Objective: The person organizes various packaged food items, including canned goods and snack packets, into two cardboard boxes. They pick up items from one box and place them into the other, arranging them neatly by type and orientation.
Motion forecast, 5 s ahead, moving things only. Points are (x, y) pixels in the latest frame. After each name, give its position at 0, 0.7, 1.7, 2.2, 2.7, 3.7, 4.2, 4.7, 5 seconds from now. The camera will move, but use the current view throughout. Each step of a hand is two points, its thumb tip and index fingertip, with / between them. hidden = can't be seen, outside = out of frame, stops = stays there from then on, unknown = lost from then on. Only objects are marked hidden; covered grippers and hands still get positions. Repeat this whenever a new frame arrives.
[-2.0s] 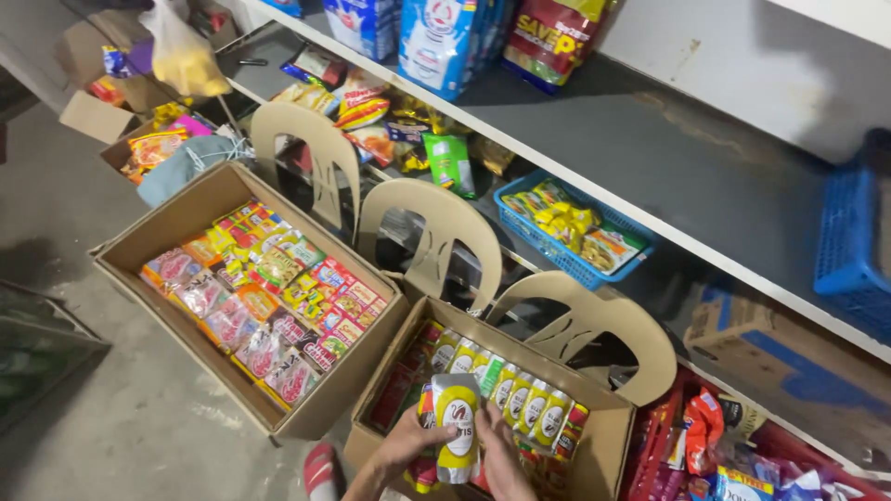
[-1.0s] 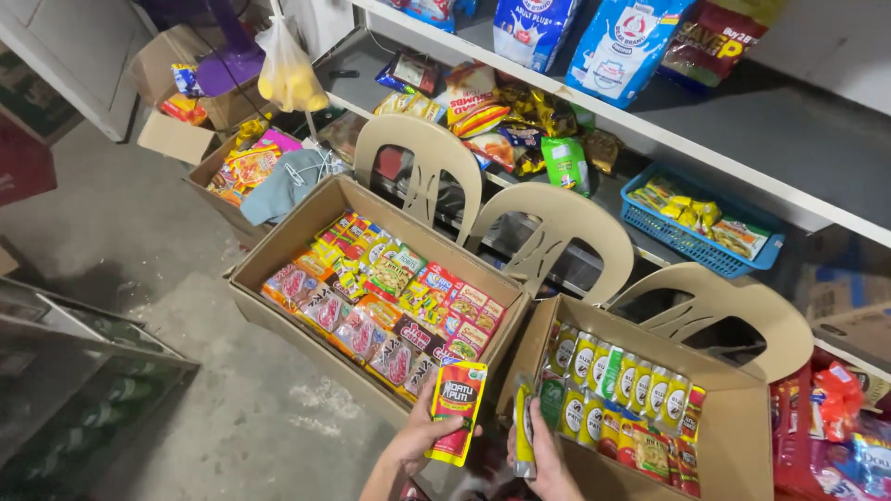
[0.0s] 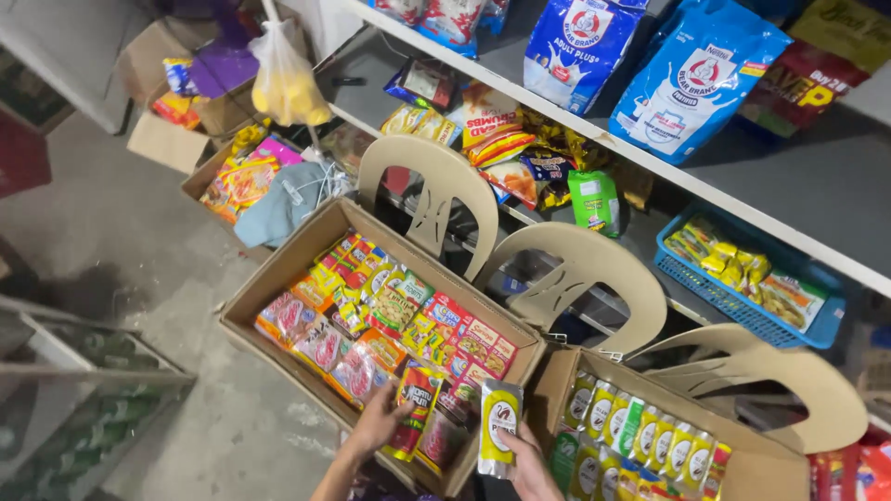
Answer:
red and yellow Datu Puti pouch: (414, 411) (372, 368) (395, 346) (454, 324) (460, 318) (441, 331) stops
yellow Patis pouch: (500, 427) (440, 343) (432, 306) (436, 300) (440, 308) (424, 311) stops
left hand: (413, 402)/(411, 385) (370, 360)/(371, 343) (393, 337)/(394, 323) (423, 339)/(441, 303) (422, 333)/(439, 314) (447, 411)/(451, 401) (524, 478)/(536, 478) outside outside
right hand: (504, 425)/(500, 416) (432, 351)/(441, 342) (424, 328)/(436, 315) (448, 326)/(469, 310) (437, 322)/(461, 309) (430, 440)/(462, 422) outside outside outside

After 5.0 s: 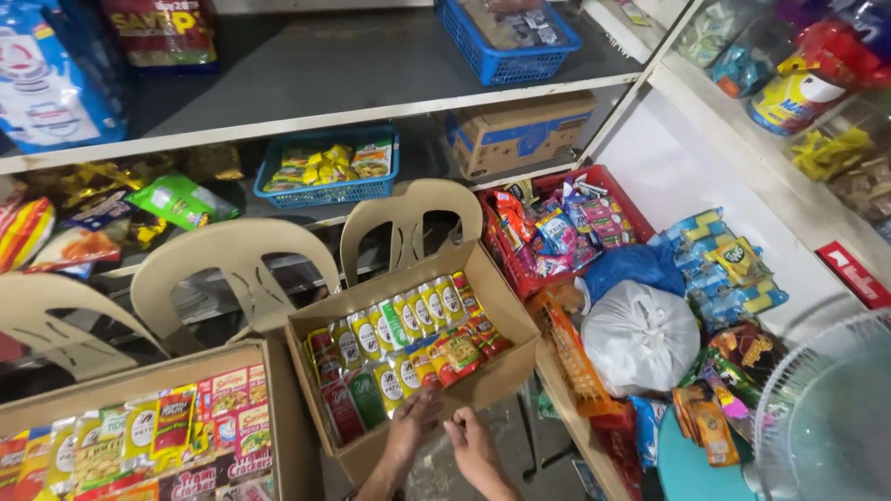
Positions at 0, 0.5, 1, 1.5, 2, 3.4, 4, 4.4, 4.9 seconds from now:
yellow Patis pouch: (450, 299) (450, 299) (450, 299) (456, 295) (458, 302) (462, 302) (471, 319) (470, 315) (424, 339)
yellow Patis pouch: (434, 305) (434, 305) (434, 305) (434, 305) (434, 305) (421, 321) (420, 335) (416, 347) (373, 373)
left hand: (422, 395)/(432, 390) (428, 355)/(434, 349) (458, 330)/(446, 323) (457, 316)/(444, 311) (466, 312)/(449, 285) (441, 319)/(424, 315) (401, 333)/(422, 325) (388, 353)/(418, 327) (334, 380)/(380, 352)
right hand: (448, 424)/(458, 425) (459, 357)/(456, 361) (474, 322)/(472, 319) (466, 312)/(472, 300) (471, 305)/(472, 314) (465, 308)/(466, 292) (473, 310)/(459, 310) (471, 301)/(453, 310) (428, 321)/(404, 340)

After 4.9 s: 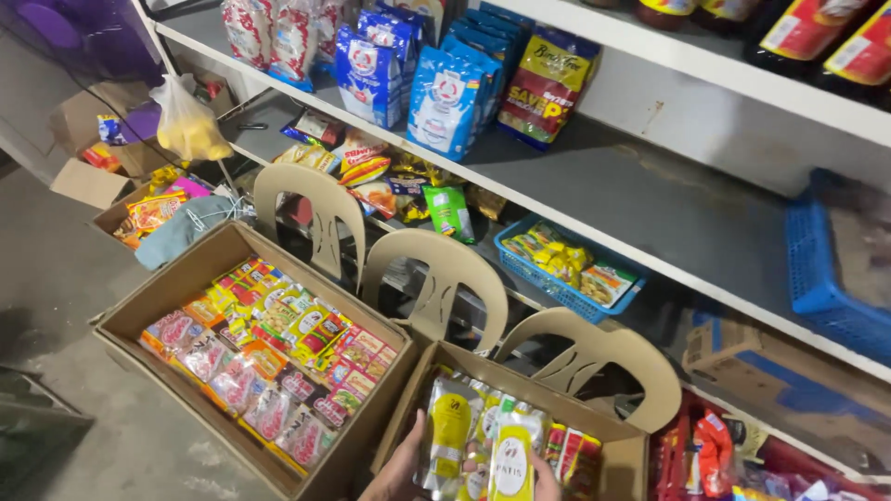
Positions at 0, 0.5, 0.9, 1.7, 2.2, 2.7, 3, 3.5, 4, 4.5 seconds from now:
yellow Patis pouch: (512, 459) (435, 436) (423, 431) (385, 412) (341, 370) (344, 350) (355, 338) (364, 339) (361, 335) (358, 333)
yellow Patis pouch: (450, 437) (383, 406) (364, 413) (326, 386) (278, 344) (293, 356) (295, 367) (295, 370) (310, 354) (369, 340)
left hand: (421, 410)/(469, 428) (347, 369)/(391, 393) (361, 397)/(378, 393) (314, 359)/(331, 362) (267, 359)/(273, 326) (282, 367)/(296, 342) (282, 377)/(301, 356) (282, 383)/(302, 360) (299, 370)/(314, 345) (352, 356)/(361, 323)
right hand: (530, 449)/(496, 440) (443, 417)/(440, 410) (432, 413)/(432, 403) (397, 391)/(381, 388) (328, 379)/(337, 373) (329, 362)/(365, 354) (343, 348)/(371, 336) (352, 361)/(359, 332) (343, 358)/(358, 330) (363, 354)/(384, 333)

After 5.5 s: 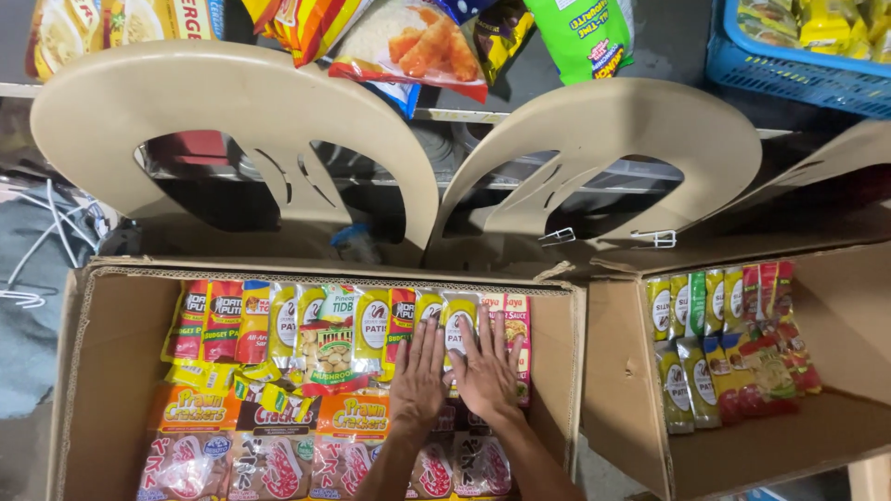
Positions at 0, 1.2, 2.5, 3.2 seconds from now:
yellow Patis pouch: (461, 334) (466, 354) stops
left hand: (456, 369)/(439, 327) outside/(619, 460) outside (777, 419)/(756, 402)
right hand: (453, 350)/(465, 316) (621, 488)/(624, 447) outside (801, 412)/(785, 400)

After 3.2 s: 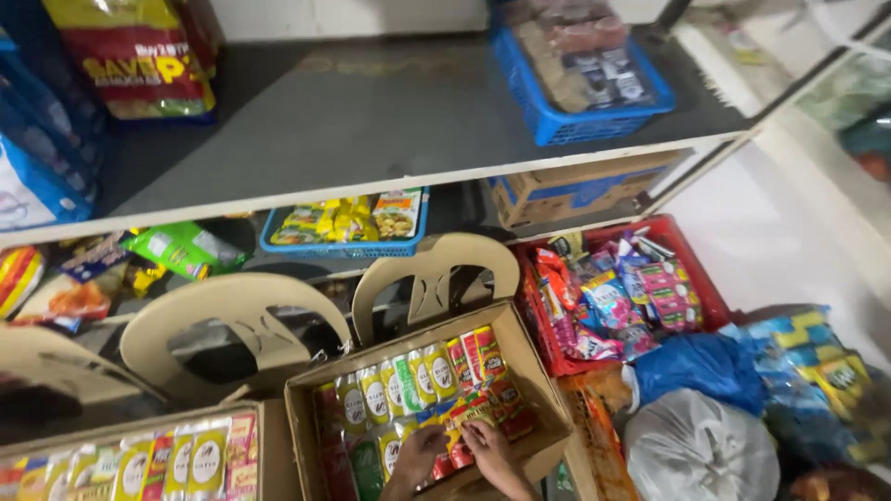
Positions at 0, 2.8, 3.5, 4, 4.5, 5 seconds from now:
yellow Patis pouch: (440, 370) hidden hidden outside outside outside

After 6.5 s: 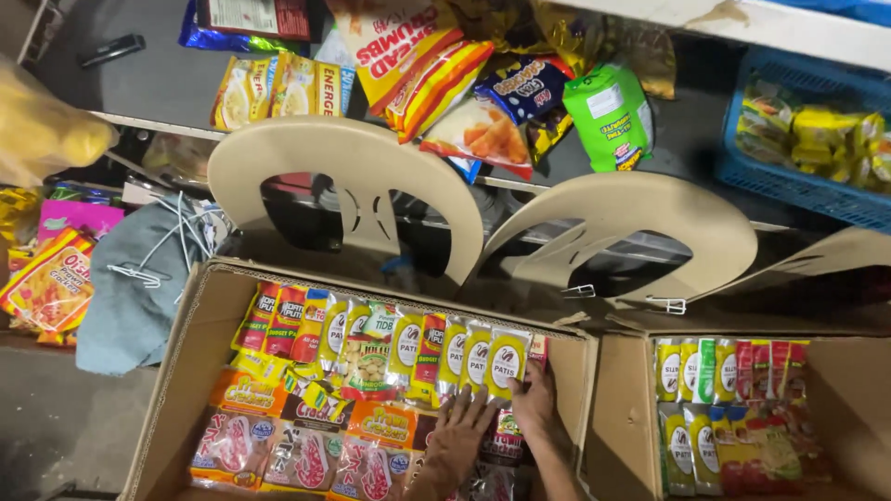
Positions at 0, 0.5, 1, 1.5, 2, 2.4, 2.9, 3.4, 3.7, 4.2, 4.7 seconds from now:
yellow Patis pouch: (725, 372) (725, 372) (725, 372) (725, 372) (725, 372) (725, 372) (725, 372) (725, 372) (725, 372) (725, 372) (714, 354)
left hand: (469, 440)/(493, 397) (474, 441)/(496, 393) (502, 463)/(510, 437) (579, 479)/(581, 457) outside/(676, 487) outside/(686, 488) (725, 496)/(713, 470) (714, 459)/(705, 434) (721, 432)/(705, 417) (699, 382)/(675, 366) (702, 378)/(681, 365)
right hand: (509, 380)/(523, 359) (503, 391)/(509, 357) (517, 447)/(525, 425) (614, 480)/(606, 460) outside/(695, 484) outside/(729, 500) outside/(750, 496) (798, 475)/(779, 459) (789, 443)/(772, 430) (714, 404)/(708, 383) (712, 389)/(705, 357)

